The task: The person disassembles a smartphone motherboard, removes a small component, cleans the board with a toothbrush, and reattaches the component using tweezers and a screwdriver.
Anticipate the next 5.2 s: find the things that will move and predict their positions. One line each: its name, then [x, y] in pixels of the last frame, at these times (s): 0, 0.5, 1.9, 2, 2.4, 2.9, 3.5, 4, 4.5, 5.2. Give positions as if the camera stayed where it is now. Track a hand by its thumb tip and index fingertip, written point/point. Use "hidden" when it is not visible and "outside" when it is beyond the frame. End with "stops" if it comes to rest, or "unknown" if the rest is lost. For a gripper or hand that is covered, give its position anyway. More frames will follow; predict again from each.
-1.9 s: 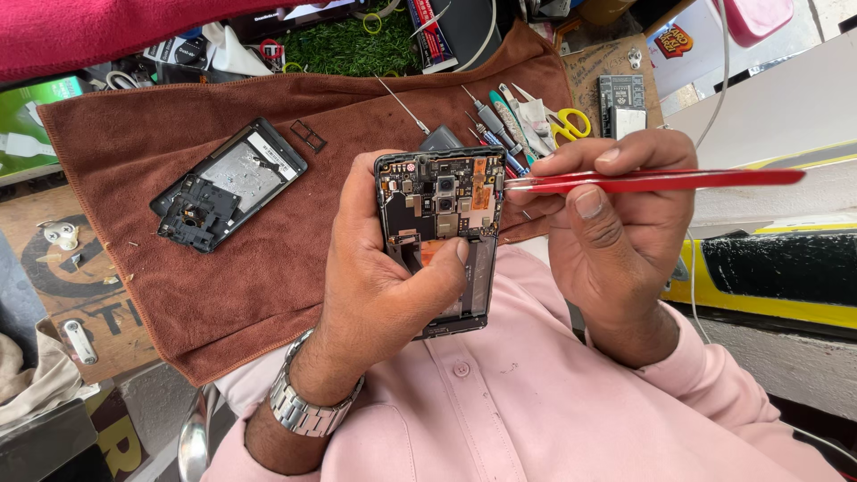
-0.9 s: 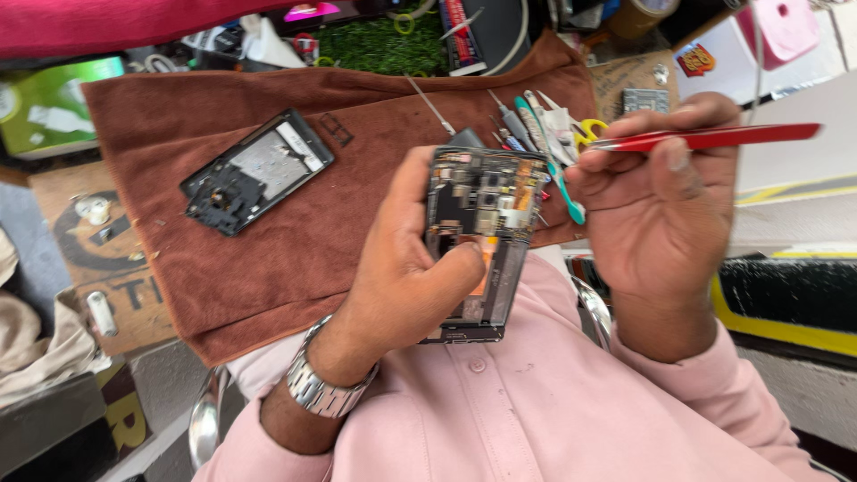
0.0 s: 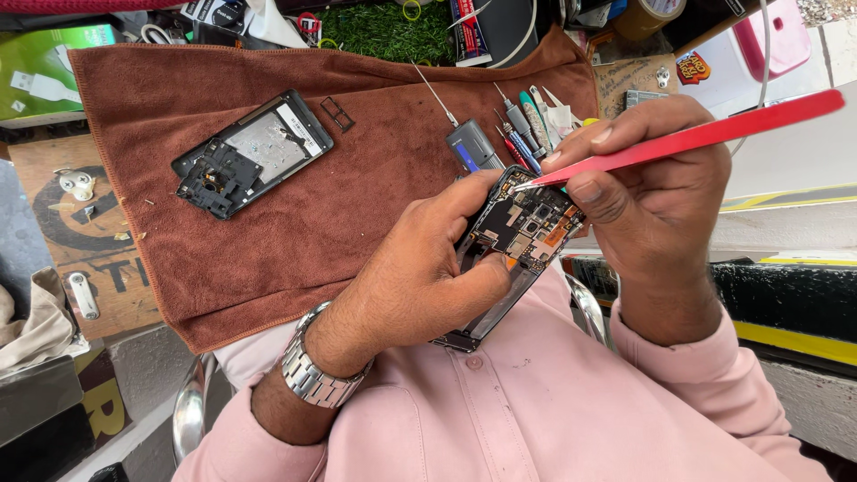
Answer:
opened smartphone chassis: [512, 261] [514, 261] [469, 247] [472, 253] [474, 247] [472, 244] [469, 257] [462, 263] [458, 252] [453, 252]
phone motherboard: [528, 222] [532, 223] [472, 197] [477, 204] [473, 203] [477, 206] [489, 226] [488, 231] [493, 240] [493, 230]
red tweezers: [680, 142] [630, 137] [622, 219] [614, 217] [595, 217] [582, 215] [619, 169] [624, 187] [632, 207] [623, 175]
left hand: [499, 259]/[520, 187] [519, 260]/[524, 198] [441, 173]/[465, 163] [460, 166]/[470, 172] [411, 144]/[479, 169] [427, 162]/[492, 164] [426, 167]/[510, 171] [418, 152]/[501, 161] [430, 157]/[478, 134] [438, 157]/[492, 141]
right hand: [582, 182]/[614, 144] [597, 174]/[597, 145] [554, 236]/[539, 195] [548, 235]/[531, 191] [535, 238]/[526, 183] [528, 223]/[526, 175] [549, 210]/[547, 201] [545, 226]/[540, 209] [539, 247]/[549, 236] [551, 221]/[553, 211]

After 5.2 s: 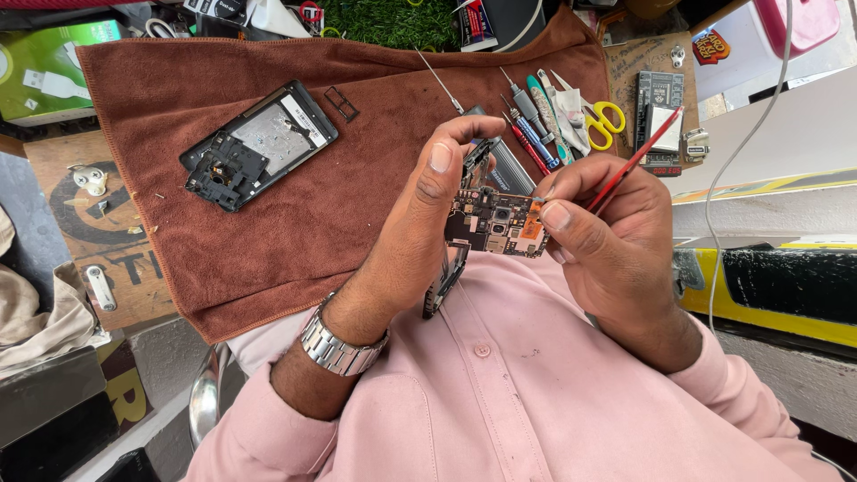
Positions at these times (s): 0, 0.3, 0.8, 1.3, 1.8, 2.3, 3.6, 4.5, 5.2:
opened smartphone chassis: [454, 248] [448, 253] [448, 227] [404, 181] [421, 120] stops
phone motherboard: [497, 222] [493, 223] [531, 215] [551, 193] [535, 190] [533, 194] [519, 189] [473, 151] [487, 172]
red tweezers: [633, 163] [623, 167] [673, 154] [689, 136] [669, 130] [665, 129] [627, 138] [644, 170] [697, 205]
left hand: [438, 149]/[496, 128] [444, 152]/[493, 136] [414, 130]/[480, 127] [323, 110]/[382, 117] [460, 157]/[478, 130] [487, 196]/[501, 162] [491, 183]/[485, 134] [469, 166]/[455, 138] [486, 192]/[479, 130]
right hand: [557, 212]/[560, 202] [552, 217]/[554, 207] [592, 203]/[595, 202] [620, 180]/[619, 174] [606, 174]/[600, 170] [598, 177]/[591, 170] [567, 188]/[560, 166] [618, 179]/[609, 160] [612, 203]/[642, 177]

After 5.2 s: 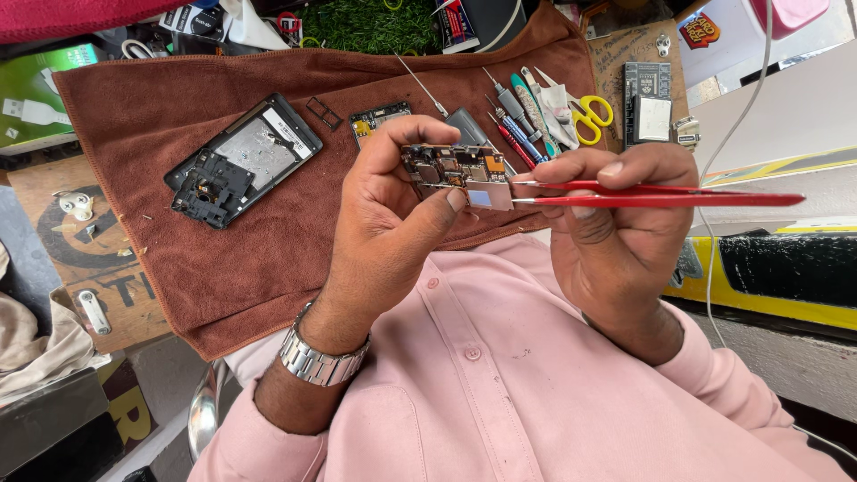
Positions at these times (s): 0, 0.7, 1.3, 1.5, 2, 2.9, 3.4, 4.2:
phone motherboard: [458, 175] [459, 180] [458, 184] [457, 191] [461, 204] [398, 136] [401, 139] [426, 150]
red tweezers: [659, 198] [657, 249] [650, 265] [650, 274] [670, 226] [438, 140] stops
small square phone component: [452, 176] [452, 176] [452, 176] [452, 176] [452, 176] [452, 176] [468, 163] [497, 138]
left hand: [458, 195]/[447, 134] [451, 187]/[451, 163] [454, 194]/[449, 174] [456, 199]/[451, 185] [458, 208]/[458, 192] [404, 154]/[390, 110] [410, 155]/[396, 109] [407, 148]/[406, 127]
right hand: [583, 199]/[612, 171] [577, 230]/[602, 207] [571, 242]/[600, 221] [569, 249]/[600, 232] [578, 233]/[600, 211] [470, 182]/[470, 158] [462, 184]/[473, 178] [501, 156]/[517, 128]

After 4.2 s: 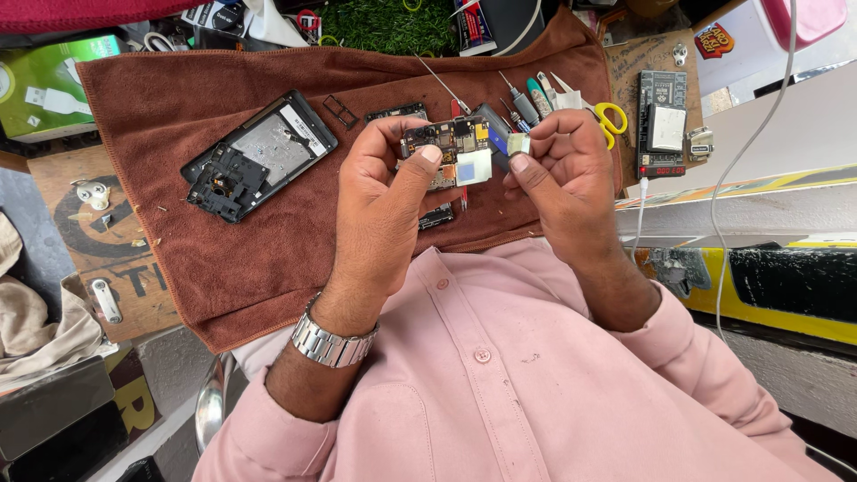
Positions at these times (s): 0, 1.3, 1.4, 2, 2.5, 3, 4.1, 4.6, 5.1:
phone motherboard: [449, 153] [467, 174] [467, 175] [475, 191] [431, 171] [412, 163] [418, 148] stops
teal toothbrush: [540, 100] [540, 100] [540, 100] [540, 100] [540, 100] [560, 143] [493, 158] [535, 137] [518, 150]
small square phone component: [518, 145] [486, 166] [485, 166] hidden hidden hidden hidden hidden hidden
left hand: [430, 150]/[429, 129] [465, 175]/[467, 163] [466, 175]/[468, 163] [471, 185]/[472, 168] [416, 150]/[421, 132] [408, 152]/[395, 122] [447, 161]/[426, 125] [447, 161]/[424, 116] [452, 161]/[432, 120]
right hand: [519, 162]/[537, 135] [490, 162]/[497, 154] [494, 158]/[500, 157] [510, 146]/[503, 169] [590, 116]/[588, 113] [574, 202]/[595, 169] [492, 148]/[478, 150] [522, 127]/[510, 140] [515, 143]/[499, 155]

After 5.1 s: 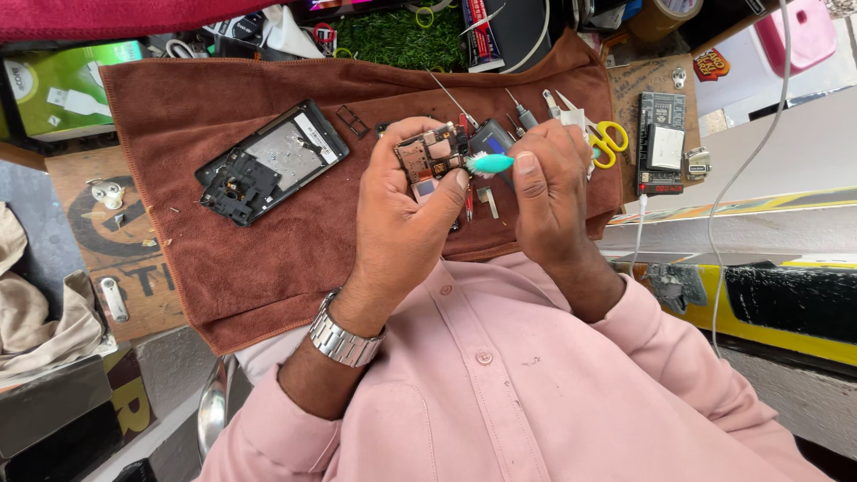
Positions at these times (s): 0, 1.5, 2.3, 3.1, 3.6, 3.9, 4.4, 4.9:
phone motherboard: [433, 162] [436, 168] [423, 164] [440, 173] [359, 140] [383, 146] [431, 134] [454, 182]
teal toothbrush: [529, 163] [566, 157] [591, 137] [579, 124] stops
small L-shaped metal piece: [487, 201] [487, 201] [487, 201] [487, 201] [487, 201] [486, 197] [506, 194] [555, 186]
left hand: [463, 173]/[445, 133] [458, 173]/[457, 159] [443, 165]/[443, 156] [459, 171]/[458, 162] [332, 135]/[347, 113] [348, 138]/[374, 113] [427, 152]/[412, 112] [470, 205]/[460, 174]
right hand: [525, 157]/[508, 168] [538, 166]/[523, 168] [580, 121]/[573, 112] [470, 169]/[470, 169] [492, 190]/[489, 175] [485, 205]/[491, 189] [490, 201]/[491, 188] [542, 204]/[541, 185]

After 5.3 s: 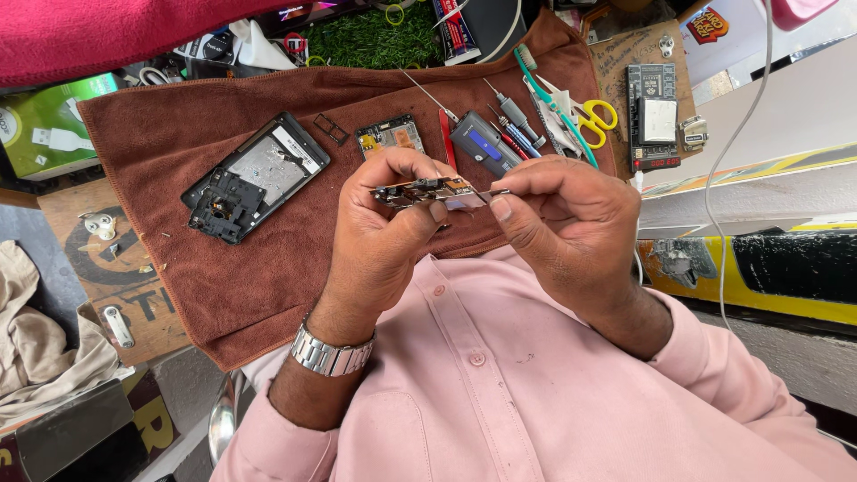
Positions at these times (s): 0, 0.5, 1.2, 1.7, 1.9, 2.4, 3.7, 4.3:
phone motherboard: [426, 193] [426, 200] [423, 201] [423, 201] [427, 203] [434, 171] [444, 197] [451, 205]
small L-shaped metal piece: [493, 194] [487, 205] [483, 206] [480, 207] [476, 210] [491, 171] [486, 173] [481, 183]
left hand: [442, 206]/[434, 181] [442, 211]/[437, 188] [435, 215]/[441, 197] [434, 213]/[436, 196] [441, 208]/[442, 187] [426, 168]/[398, 140] [459, 208]/[452, 164] [465, 221]/[456, 167]
right hand: [502, 201]/[502, 185] [497, 214]/[492, 204] [493, 213]/[482, 203] [490, 214]/[476, 199] [485, 218]/[478, 210] [502, 180]/[499, 170] [489, 188]/[489, 177] [497, 187]/[492, 179]

